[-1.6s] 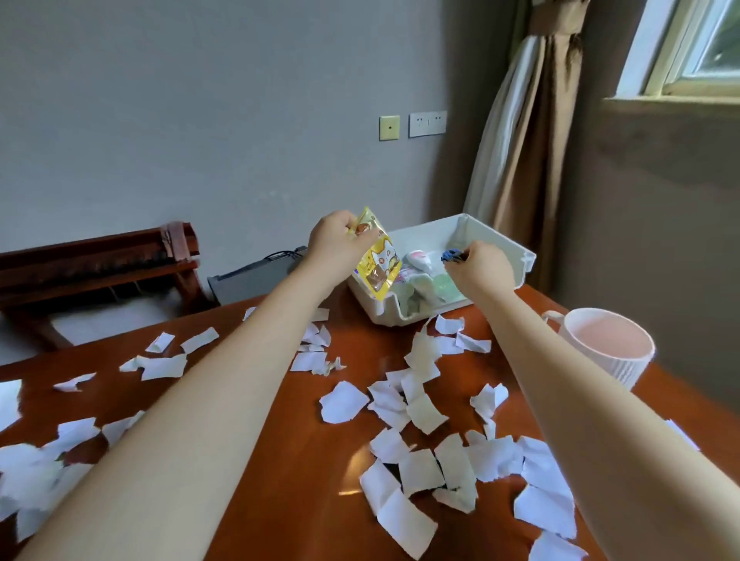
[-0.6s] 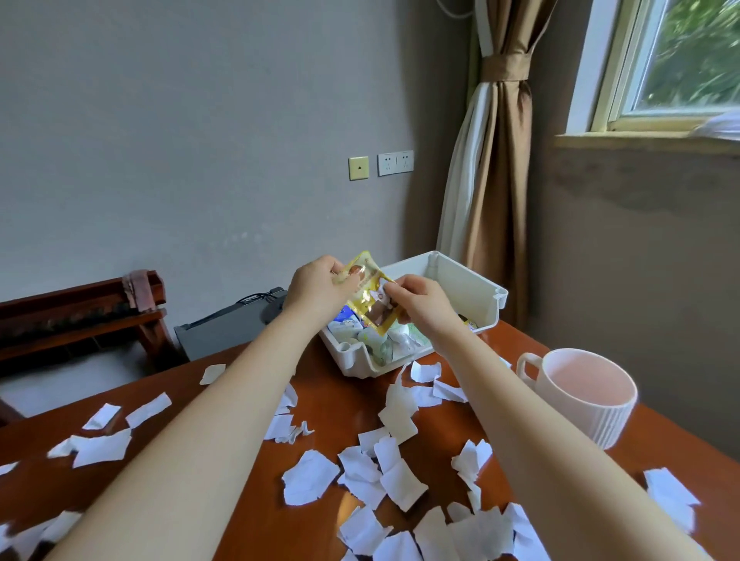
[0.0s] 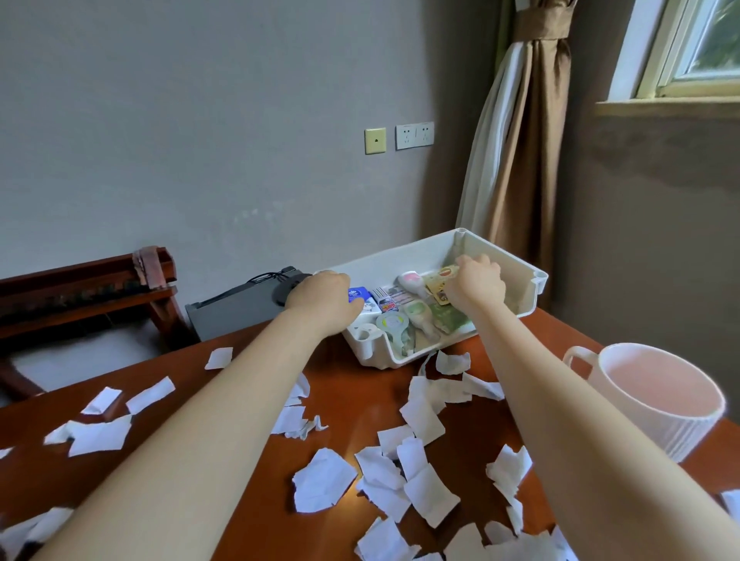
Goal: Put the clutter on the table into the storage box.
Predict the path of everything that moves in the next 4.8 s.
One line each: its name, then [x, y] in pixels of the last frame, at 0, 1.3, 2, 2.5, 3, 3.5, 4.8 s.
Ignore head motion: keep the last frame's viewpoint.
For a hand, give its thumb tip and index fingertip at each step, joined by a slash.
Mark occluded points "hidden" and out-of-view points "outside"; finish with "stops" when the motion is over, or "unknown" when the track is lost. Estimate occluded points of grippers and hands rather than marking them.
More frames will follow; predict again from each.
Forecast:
yellow snack packet: [441, 285] [456, 282] stops
left hand: [356, 291]/[341, 289] outside outside outside outside outside [351, 318]/[330, 326]
right hand: [458, 280]/[460, 264] outside outside outside outside outside [411, 306]/[403, 288]

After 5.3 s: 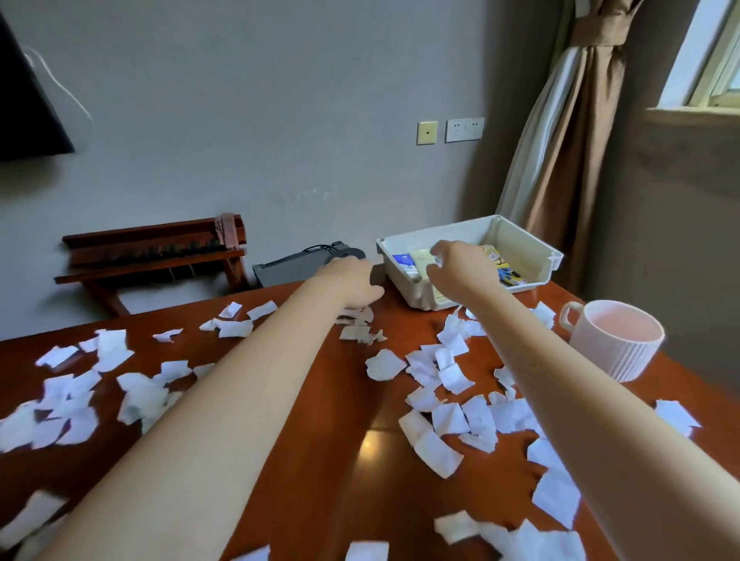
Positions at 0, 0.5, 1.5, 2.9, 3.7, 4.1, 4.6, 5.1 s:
pale blue plush keychain: outside outside outside [41, 381] [347, 366] [458, 286] [460, 218] [446, 262]
left hand: [379, 286]/[365, 269] [209, 399]/[205, 356] outside [27, 395]/[31, 344] [315, 332]/[322, 346] [395, 298]/[381, 296] [413, 264]/[398, 260] [413, 270]/[398, 274]
right hand: [436, 264]/[433, 250] [298, 361]/[303, 338] outside [91, 437]/[107, 448] [359, 357]/[357, 368] [470, 281]/[476, 277] [467, 214]/[473, 208] [452, 274]/[449, 253]

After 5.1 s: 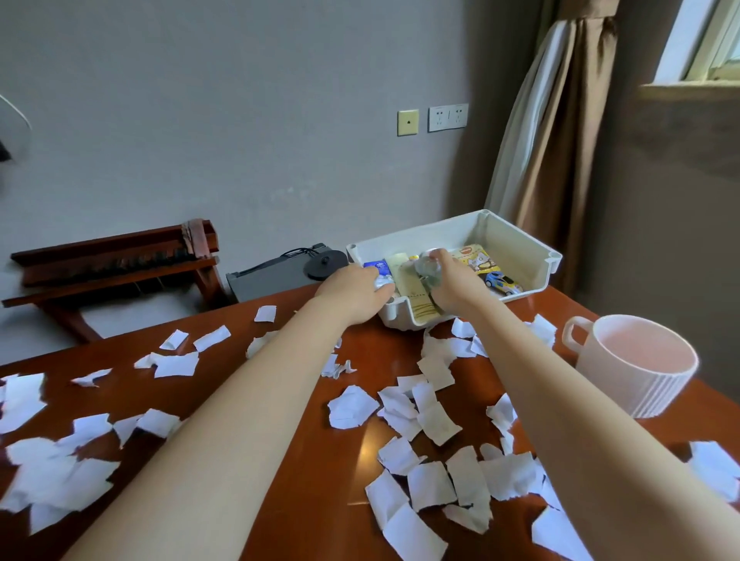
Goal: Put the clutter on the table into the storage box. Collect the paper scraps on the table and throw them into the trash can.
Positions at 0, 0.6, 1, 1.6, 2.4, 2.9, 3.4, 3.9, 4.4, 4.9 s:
pile of white paper scraps: [416, 411] [416, 411] [416, 411] [416, 411] [152, 452] [185, 486] [203, 521] [192, 514] [248, 451] [384, 458]
left hand: [387, 282]/[371, 287] [332, 313]/[321, 299] [186, 454]/[194, 421] outside [17, 511]/[32, 450] [66, 539]/[102, 482] [101, 466]/[119, 430] [213, 334]/[209, 313] [239, 388]/[250, 356] [337, 388]/[342, 350]
right hand: [436, 282]/[432, 257] [396, 286]/[391, 261] [310, 418]/[304, 401] outside [104, 489]/[123, 419] [140, 500]/[153, 453] [214, 439]/[225, 399] [284, 316]/[296, 288] [266, 395]/[282, 346] [392, 367]/[404, 337]

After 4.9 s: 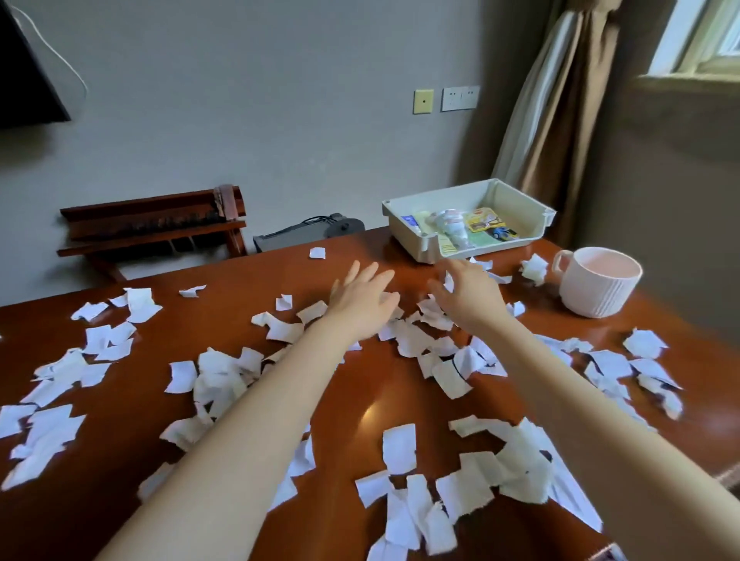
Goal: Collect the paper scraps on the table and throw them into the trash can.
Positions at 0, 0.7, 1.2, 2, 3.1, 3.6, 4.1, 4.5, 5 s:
pile of white paper scraps: [422, 341] [427, 343] [369, 345] [380, 344] [337, 358] [344, 392] [347, 392] [350, 374] [307, 374]
left hand: [393, 289]/[392, 268] [438, 332]/[425, 295] [479, 336]/[488, 314] [444, 356]/[442, 323] [377, 422]/[381, 384] [187, 518]/[193, 456] outside/[95, 514] [81, 482]/[69, 434] outside
right hand: [431, 277]/[437, 261] [450, 294]/[449, 278] [543, 277]/[529, 271] [488, 338]/[483, 324] [416, 393]/[417, 356] [285, 519]/[283, 455] [161, 530]/[173, 449] [116, 453]/[120, 397] outside

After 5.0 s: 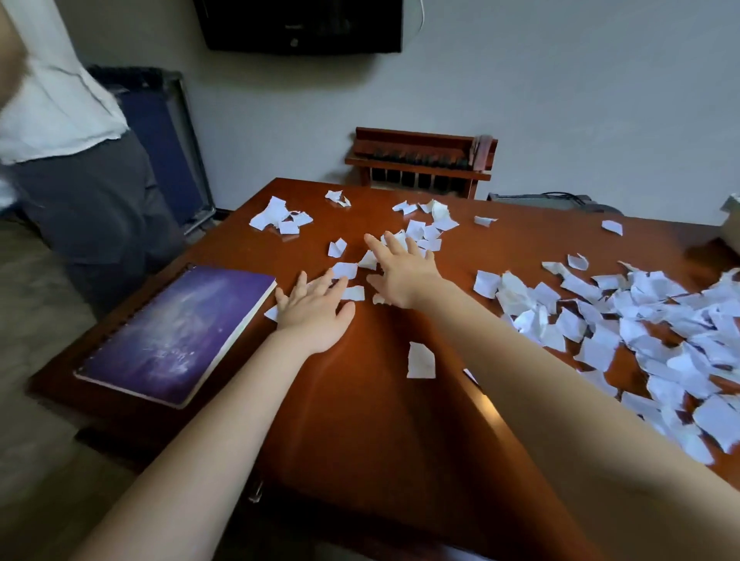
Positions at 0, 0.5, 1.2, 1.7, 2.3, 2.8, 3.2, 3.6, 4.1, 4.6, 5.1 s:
pile of white paper scraps: [624, 335] [616, 316] [408, 304] [408, 304] [423, 299] [459, 302] [461, 305] [517, 322] [532, 330] [559, 328] [608, 330]
left hand: [351, 298]/[344, 272] [365, 288]/[375, 264] [289, 212]/[301, 198] [312, 213]/[302, 202] [372, 233]/[366, 218] [406, 218]/[405, 205] [403, 211]/[384, 204] [487, 220]/[475, 213] [516, 250]/[527, 241] [548, 252]/[542, 252] [557, 360]/[540, 330]
right hand: [367, 271]/[368, 231] [403, 264]/[408, 252] [363, 216]/[361, 195] [323, 206]/[327, 192] [411, 226]/[417, 212] [440, 227]/[449, 219] [456, 216]/[463, 200] [554, 225]/[569, 215] [564, 250]/[560, 247] [599, 259]/[598, 247] outside

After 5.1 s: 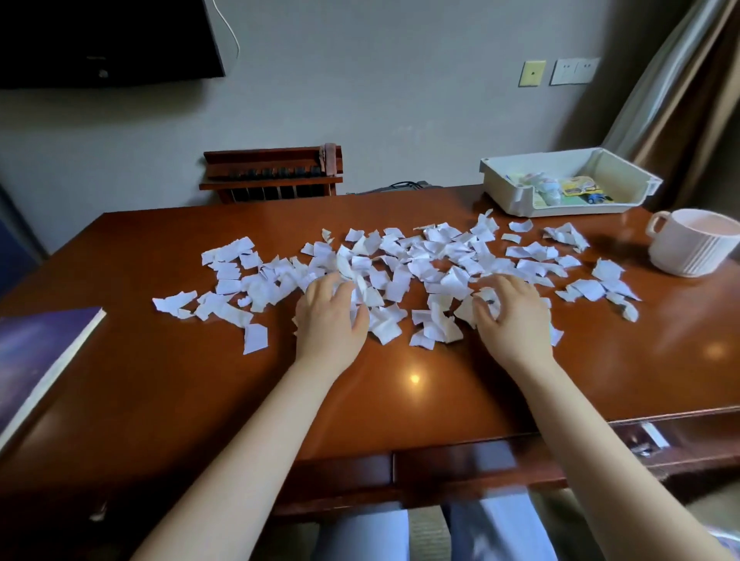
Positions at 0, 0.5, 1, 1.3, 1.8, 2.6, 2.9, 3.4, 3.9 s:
handful of white paper scraps: [345, 301] [360, 314] [367, 317] [356, 311] [342, 311] [352, 315] [347, 298] [459, 243] outside
handful of white paper scraps: [486, 301] [480, 303] [459, 295] [481, 286] [481, 280] [443, 312] [464, 294] [589, 267] outside
left hand: [361, 303]/[350, 285] [389, 318]/[361, 288] [377, 311]/[365, 305] [363, 304]/[356, 315] [343, 306]/[349, 297] [358, 296]/[353, 299] [355, 274]/[352, 302] [468, 229]/[469, 266] outside
right hand: [477, 298]/[480, 284] [477, 312]/[488, 288] [462, 300]/[471, 302] [478, 287]/[489, 312] [476, 279]/[476, 295] [441, 314]/[444, 316] [456, 289]/[464, 297] [573, 261]/[571, 268] outside

